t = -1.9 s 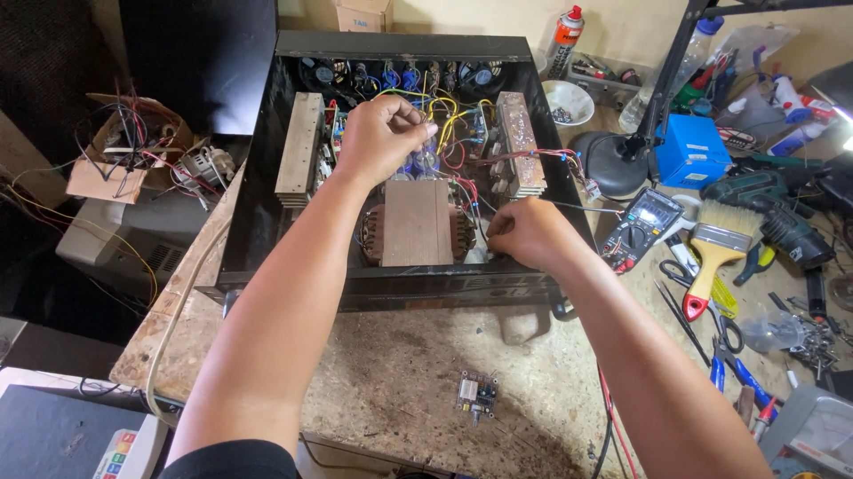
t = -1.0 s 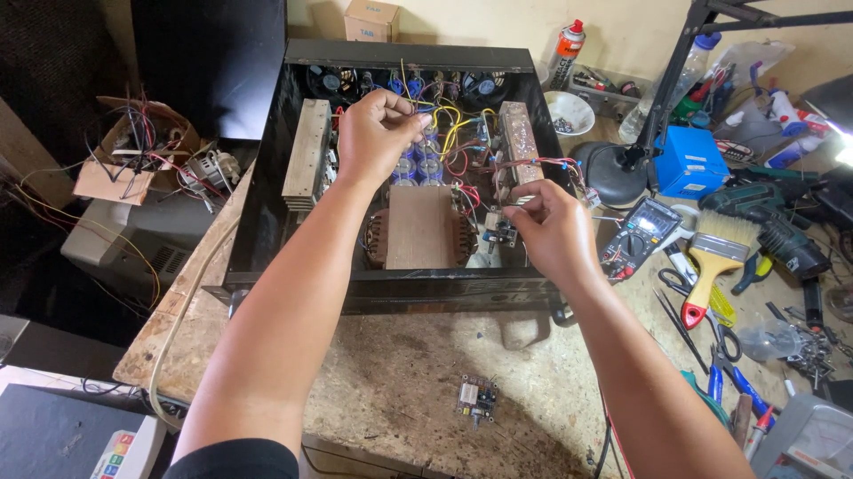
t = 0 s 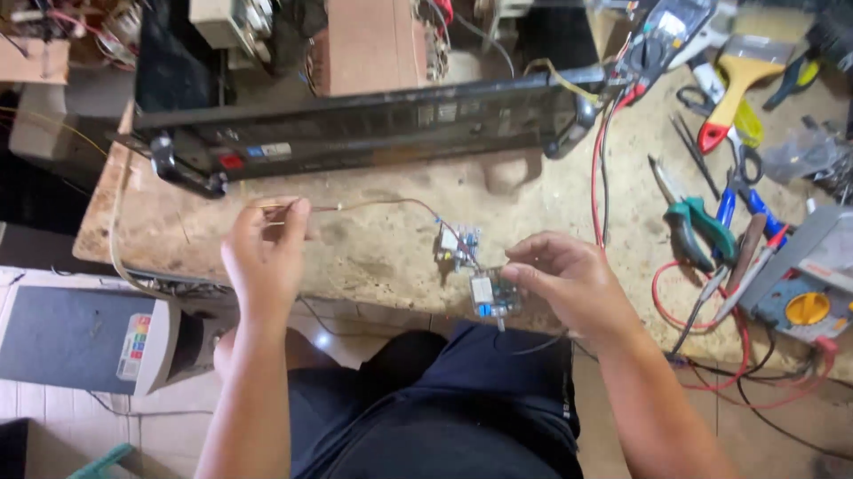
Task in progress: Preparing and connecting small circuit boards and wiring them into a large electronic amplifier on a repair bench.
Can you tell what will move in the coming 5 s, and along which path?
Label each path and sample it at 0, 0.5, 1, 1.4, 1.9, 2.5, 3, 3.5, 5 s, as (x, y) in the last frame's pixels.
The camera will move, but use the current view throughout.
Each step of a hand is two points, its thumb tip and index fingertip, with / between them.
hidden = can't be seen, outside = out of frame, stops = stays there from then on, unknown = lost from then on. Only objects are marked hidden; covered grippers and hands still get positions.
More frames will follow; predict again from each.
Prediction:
left hand: (301, 203)/(292, 205) (428, 247)/(437, 233) (487, 262)/(484, 224) (486, 260)/(482, 225) (483, 256)/(474, 225) (489, 254)/(479, 223) (467, 240)/(464, 231) (409, 233)/(387, 219) (391, 204)/(385, 186)

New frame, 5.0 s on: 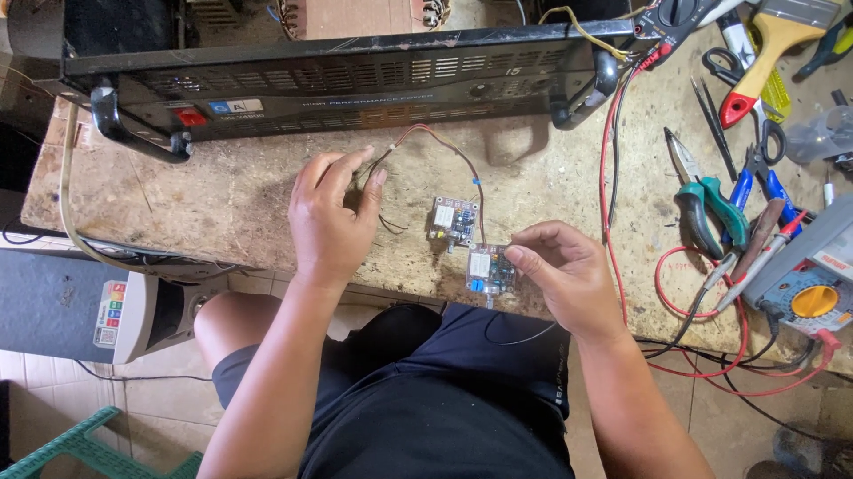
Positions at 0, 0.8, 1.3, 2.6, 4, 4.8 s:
small circuit board with blue knob part and attached wires: (490, 271) (490, 270) (490, 270) (490, 271) (487, 270) (452, 282)
left hand: (378, 175)/(372, 155) (379, 175)/(372, 161) (380, 177)/(373, 162) (376, 175)/(371, 163) (481, 292)/(474, 260) (433, 282)/(458, 257)
right hand: (511, 249)/(516, 237) (510, 248)/(516, 237) (509, 249)/(514, 236) (510, 248)/(515, 236) (511, 255)/(521, 245) (469, 324)/(472, 314)

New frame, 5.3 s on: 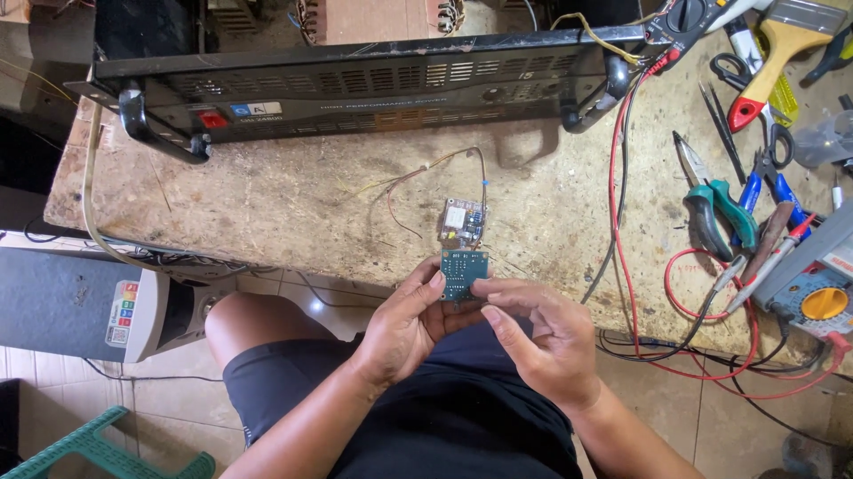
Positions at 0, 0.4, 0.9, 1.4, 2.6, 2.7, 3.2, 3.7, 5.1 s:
small circuit board with blue knob part and attached wires: (462, 275) (459, 273) (457, 271) (441, 258) (437, 232) (444, 230) (451, 221) (442, 210) (449, 216)
small circuit board with white module and yellow part: (462, 221) (462, 221) (462, 221) (462, 221) (504, 231) (506, 231) (515, 246) stops
left hand: (441, 277)/(466, 262) (438, 275)/(461, 260) (434, 272)/(458, 257) (422, 261)/(442, 238) (434, 255)/(432, 215) (448, 257)/(439, 212) (468, 225)/(448, 198) (451, 241)/(452, 217) (466, 371)/(471, 308)
right hand: (486, 315)/(488, 303) (488, 320)/(492, 310) (499, 290)/(504, 282) (510, 265)/(513, 255) (507, 265)/(521, 214) (511, 265)/(526, 216) (518, 275)/(528, 230) (526, 274)/(532, 232) (537, 270)/(544, 249)

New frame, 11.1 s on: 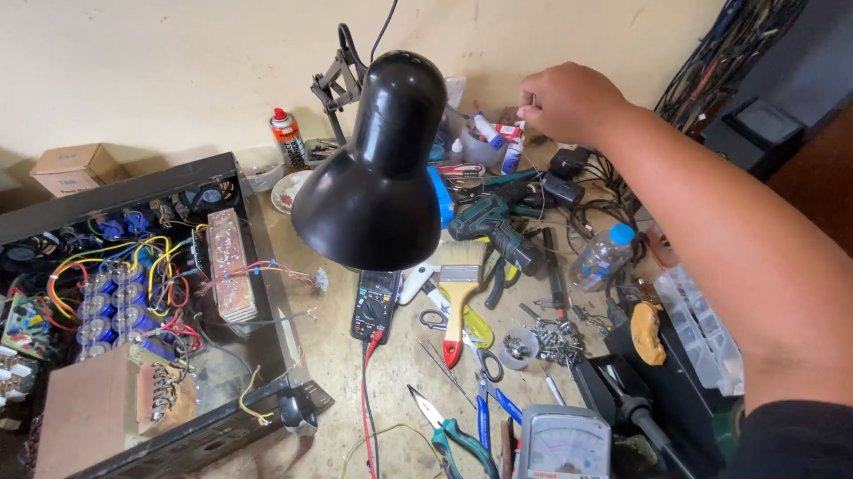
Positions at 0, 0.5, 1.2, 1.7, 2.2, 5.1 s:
thin yellow and black wires: hidden (401, 460) outside outside outside hidden
right hand: (524, 110)/(530, 117) (455, 427)/(464, 442) outside outside (415, 410)/(405, 422) (436, 179)/(442, 154)

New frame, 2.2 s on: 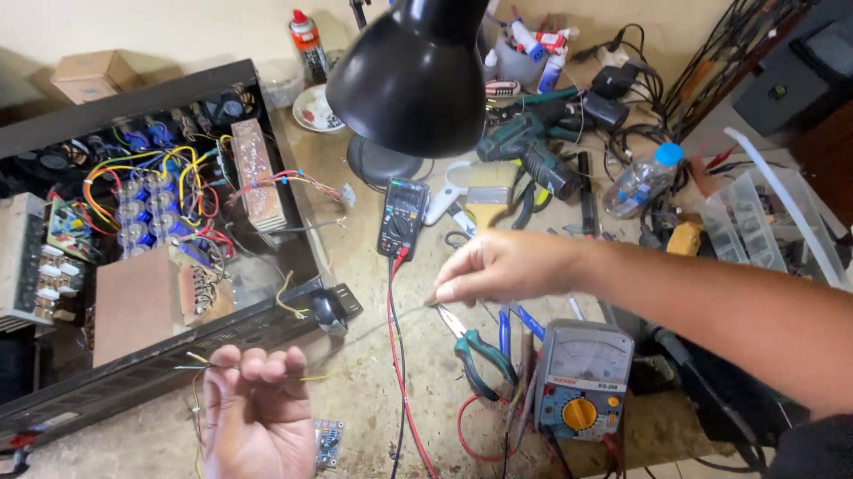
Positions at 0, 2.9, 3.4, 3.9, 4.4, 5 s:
thin yellow and black wires: (327, 369) hidden hidden (409, 360) (421, 353) (419, 354)
right hand: (443, 301)/(432, 315) (465, 91)/(472, 64) (478, 110)/(480, 89) (491, 159)/(495, 160) (495, 149)/(498, 157) (504, 114)/(514, 140)

